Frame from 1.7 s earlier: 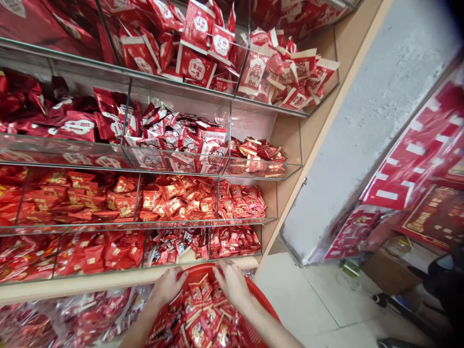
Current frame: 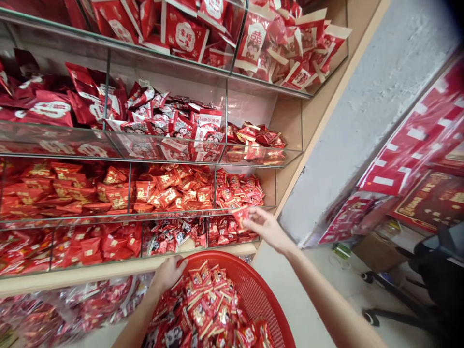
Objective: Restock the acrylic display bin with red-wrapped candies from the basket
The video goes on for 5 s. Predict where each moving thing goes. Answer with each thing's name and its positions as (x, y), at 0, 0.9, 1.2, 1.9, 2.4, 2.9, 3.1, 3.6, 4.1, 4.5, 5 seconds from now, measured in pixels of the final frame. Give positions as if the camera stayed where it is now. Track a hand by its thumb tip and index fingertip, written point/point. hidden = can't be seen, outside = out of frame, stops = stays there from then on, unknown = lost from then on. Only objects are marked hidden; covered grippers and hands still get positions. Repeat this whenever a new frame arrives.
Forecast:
red plastic basket of candies: (218, 309) (213, 313) (214, 306) (216, 301) (216, 302) (218, 310) (217, 314) (213, 313) (212, 310) (217, 303) (217, 296)
handful of red-wrapped candies: (244, 217) (239, 293) hidden hidden hidden hidden hidden hidden hidden hidden hidden
small red candy packet: hidden hidden hidden hidden (228, 202) (238, 196) (239, 234) (237, 283) hidden hidden hidden
right hand: (244, 221)/(243, 217) (242, 293)/(244, 297) (243, 293)/(244, 296) (226, 219)/(222, 201) (225, 215)/(220, 205) (235, 198)/(228, 191) (236, 238)/(227, 231) (238, 285)/(230, 272) (243, 306)/(232, 275) (244, 242)/(232, 237) (239, 180)/(243, 178)

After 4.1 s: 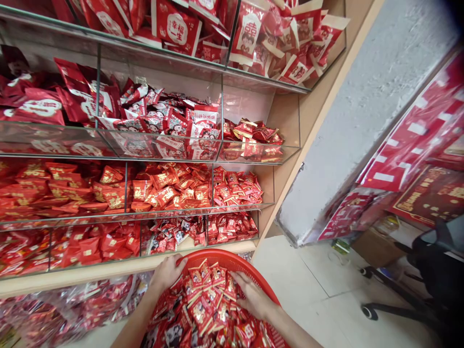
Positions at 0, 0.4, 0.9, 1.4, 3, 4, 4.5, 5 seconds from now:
red plastic basket of candies: (212, 307) (216, 300) (217, 293) (218, 294) hidden (217, 295) stops
bunch of red-wrapped candies: hidden hidden hidden hidden hidden (247, 191) (252, 183) (258, 179)
right hand: (242, 303)/(232, 272) (242, 240)/(231, 235) (237, 178)/(241, 176) (236, 189)/(239, 181) (246, 197)/(245, 188) (246, 197)/(242, 184) (249, 185)/(244, 178) (253, 177)/(253, 175)

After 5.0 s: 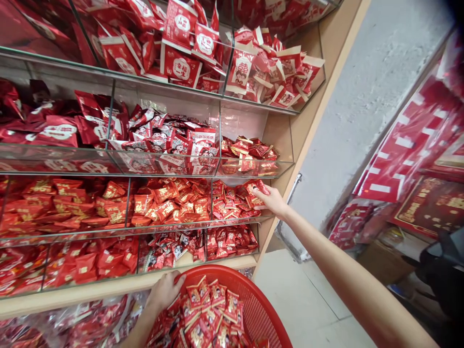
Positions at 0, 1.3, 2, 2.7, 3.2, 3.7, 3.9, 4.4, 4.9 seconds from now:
red plastic basket of candies: (217, 319) (214, 346) (213, 343) (214, 342) (212, 343) (214, 342) (214, 341) (213, 336) (217, 331)
bunch of red-wrapped candies: (256, 192) (217, 322) hidden hidden hidden hidden hidden hidden hidden
right hand: (252, 190)/(251, 188) (210, 326)/(209, 310) (221, 311)/(220, 302) (205, 335)/(203, 327) (218, 314)/(215, 309) unknown

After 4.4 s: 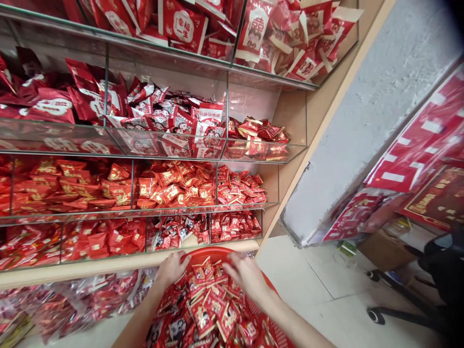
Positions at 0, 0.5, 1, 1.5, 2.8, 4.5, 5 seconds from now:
right hand: (226, 265)/(227, 265) (247, 197)/(248, 184) (248, 188)/(242, 182) (251, 187)/(247, 178) (228, 288)/(229, 290) (236, 266)/(234, 269) (219, 276)/(224, 281)

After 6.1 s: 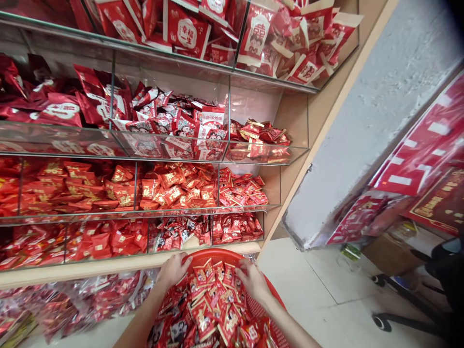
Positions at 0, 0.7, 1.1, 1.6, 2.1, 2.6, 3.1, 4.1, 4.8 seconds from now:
red plastic basket of candies: (219, 308) (221, 300) (221, 301) (221, 299) (221, 300) (222, 302) (221, 310) hidden (218, 312)
right hand: (236, 267)/(237, 263) (252, 197)/(255, 189) (253, 192)/(257, 186) (230, 194)/(235, 184) (232, 198)/(239, 188) (236, 203)/(237, 188) (242, 189)/(243, 189) (242, 207)/(230, 203) (216, 268)/(215, 260)

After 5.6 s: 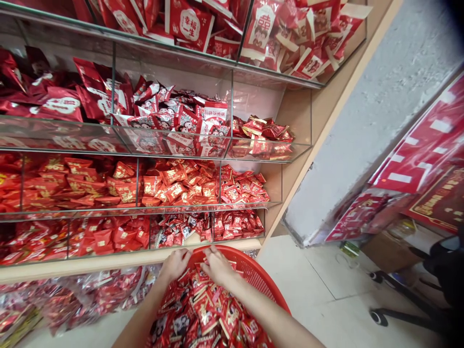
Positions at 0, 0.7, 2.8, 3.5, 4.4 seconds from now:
red plastic basket of candies: (221, 306) (223, 298) (222, 295) (222, 301) (221, 309)
red and gold candy packets: hidden hidden (235, 190) (239, 186) (201, 265)
right hand: (203, 265)/(203, 253) (211, 228)/(210, 231) (229, 196)/(240, 188) (233, 192)/(241, 184) (197, 276)/(201, 259)

